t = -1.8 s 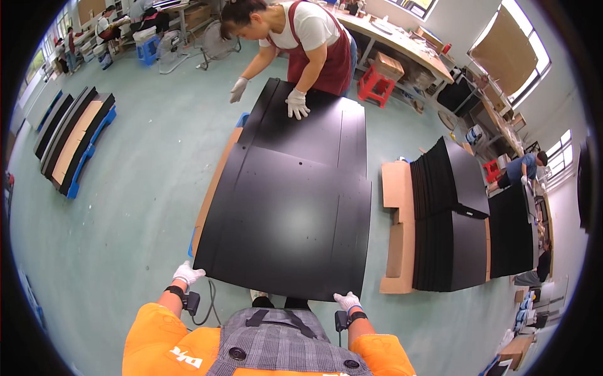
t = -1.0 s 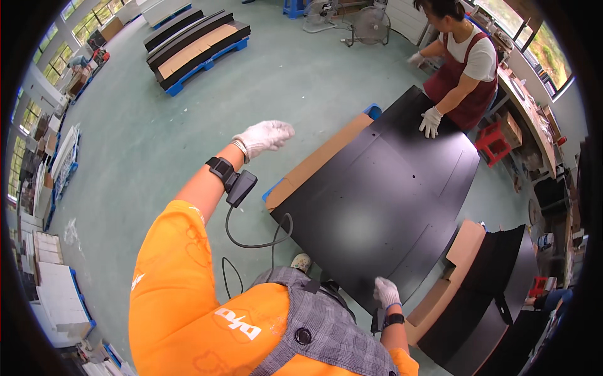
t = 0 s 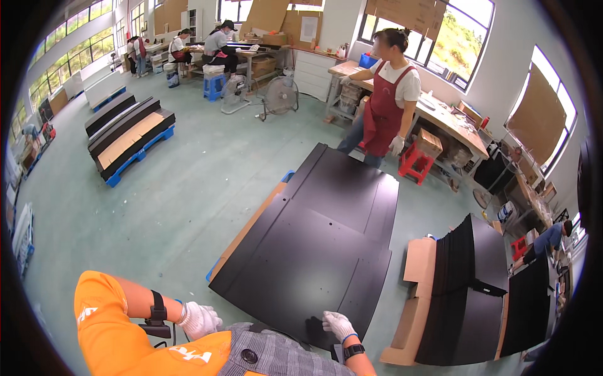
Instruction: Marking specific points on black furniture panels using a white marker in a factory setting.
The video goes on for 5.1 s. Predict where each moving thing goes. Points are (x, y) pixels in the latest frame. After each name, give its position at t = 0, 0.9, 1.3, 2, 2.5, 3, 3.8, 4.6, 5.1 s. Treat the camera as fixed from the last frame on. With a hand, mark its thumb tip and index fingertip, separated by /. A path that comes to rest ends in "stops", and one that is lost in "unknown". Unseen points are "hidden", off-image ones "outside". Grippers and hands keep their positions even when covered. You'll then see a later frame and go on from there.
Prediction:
left hand: (206, 342)/(212, 335) (196, 353)/(203, 350) (192, 359)/(199, 355) (192, 357)/(198, 354) (196, 349)/(201, 346) (208, 316)/(211, 313) (210, 312)/(212, 310) (242, 257)/(247, 265) (320, 293)/(324, 299)
right hand: (324, 313)/(322, 315) (345, 334)/(342, 340) (340, 339)/(340, 346) (343, 346)/(343, 352) (343, 346)/(342, 352) (343, 345)/(340, 351) (406, 301)/(403, 301) outside outside

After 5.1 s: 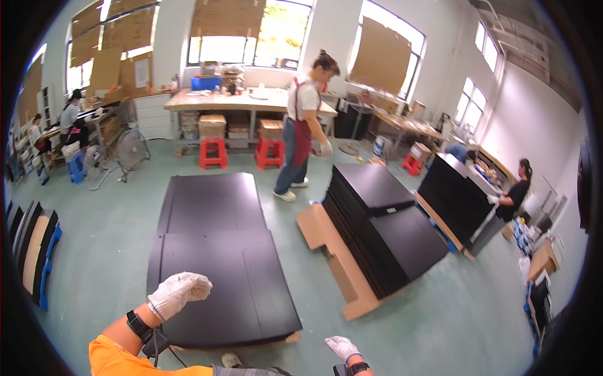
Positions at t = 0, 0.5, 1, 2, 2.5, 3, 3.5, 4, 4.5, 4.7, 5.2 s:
black furniture panel: (411, 239) (411, 239) (411, 239) (411, 239) (411, 239) (409, 239) (402, 243) (398, 248) stops
left hand: (196, 280)/(206, 285) (340, 326)/(336, 332) (375, 296)/(367, 302) (408, 270)/(396, 276) (397, 277)/(382, 283) (402, 278)/(385, 283) (402, 278)/(385, 283) (403, 277)/(392, 283) (407, 286)/(393, 292) (399, 269)/(386, 266) (388, 258)/(379, 252)
right hand: (328, 339)/(331, 341) outside outside (451, 304)/(451, 307) (436, 282)/(434, 284) (442, 258)/(443, 259) (440, 258)/(443, 257) (441, 258)/(443, 257) (444, 262)/(446, 260) (430, 248)/(430, 241) (393, 235)/(390, 226)

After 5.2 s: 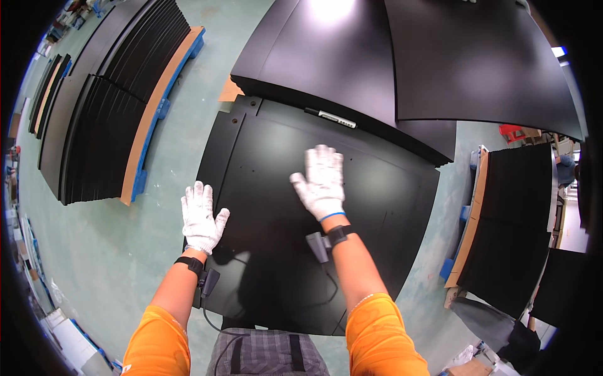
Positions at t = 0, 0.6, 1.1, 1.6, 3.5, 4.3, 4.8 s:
white marker with black cap: (335, 118) (327, 115) (325, 120) (251, 223) (359, 159) stops
left hand: (223, 212)/(206, 186) (226, 216)/(209, 189) (230, 218)/(213, 192) (252, 229)/(257, 211) (271, 198)/(277, 185) stops
right hand: (297, 178)/(314, 152) (331, 135)/(339, 120) (331, 133)/(336, 131) (267, 230)/(264, 219) (346, 149)/(348, 152) (348, 153)/(350, 154) (346, 157)/(351, 152)

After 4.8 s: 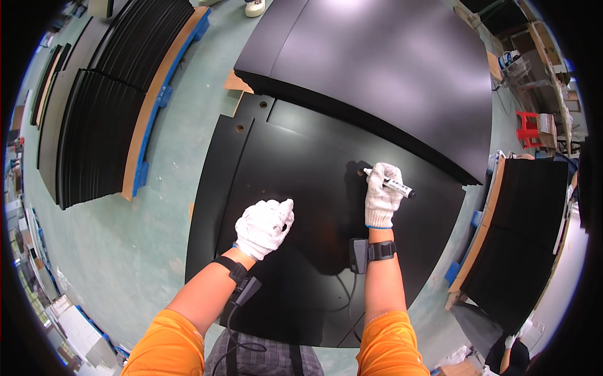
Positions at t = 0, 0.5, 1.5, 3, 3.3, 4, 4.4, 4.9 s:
white marker with black cap: (391, 183) (389, 190) (375, 169) (373, 171) (376, 175) (367, 172) stops
left hand: (284, 216)/(291, 206) (288, 214)/(285, 210) (298, 208)/(294, 207) (294, 209)/(291, 207) (298, 211)/(294, 209) (292, 213)/(289, 209) stops
right hand: (371, 171)/(377, 166) (377, 165)/(379, 158) (383, 155)/(378, 159) (375, 158)/(373, 157) (379, 157)/(378, 162) (376, 156)/(369, 159) (375, 154)/(370, 160) (368, 157)/(364, 161)

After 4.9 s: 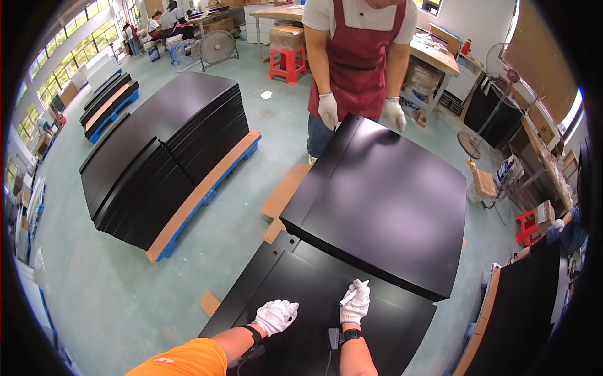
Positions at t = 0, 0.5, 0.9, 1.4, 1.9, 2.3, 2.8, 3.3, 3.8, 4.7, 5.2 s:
white marker with black cap: (352, 294) (353, 295) (330, 320) (313, 325) (303, 322) (296, 321) (291, 321) (351, 285) (358, 273) stops
left hand: (294, 313)/(293, 308) (292, 312)/(292, 307) (295, 309)/(292, 306) (296, 315)/(297, 306) (297, 313)/(293, 312) (295, 316)/(292, 316) (292, 315)/(293, 310) (297, 318)/(294, 295) (297, 313)/(300, 298) outside/(250, 369) outside/(190, 367)
right hand: (356, 283)/(353, 285) (349, 283)/(356, 284) (332, 305)/(326, 304) (307, 314)/(306, 316) (309, 323)/(311, 320) (300, 323)/(303, 323) (297, 318)/(298, 322) (353, 295)/(359, 284) (336, 317)/(348, 304) (345, 361)/(361, 354) (225, 360)/(229, 350)

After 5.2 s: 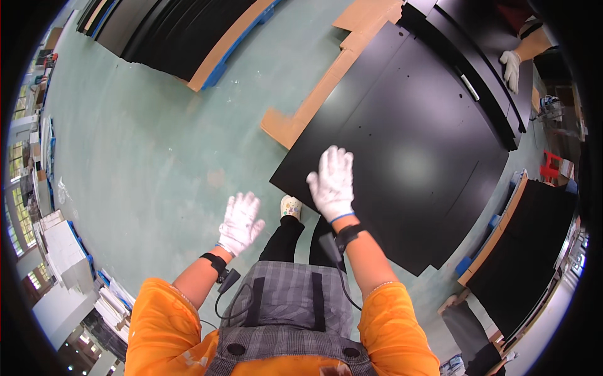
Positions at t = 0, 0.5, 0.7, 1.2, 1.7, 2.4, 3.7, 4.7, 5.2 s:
black furniture panel: (396, 146) (396, 146) (396, 142) (392, 152) (396, 155) (419, 185) (465, 94) (243, 42) (241, 68)
left hand: (263, 226)/(261, 203) (286, 180)/(279, 150) (298, 163)/(281, 127) (312, 150)/(281, 124) (316, 172)/(288, 148) (333, 188)/(302, 159) unknown
right hand: (318, 177)/(327, 158) (375, 236)/(389, 229) (424, 254)/(429, 259) (423, 260)/(415, 265) (419, 271)/(408, 275) (442, 309)/(438, 305) unknown

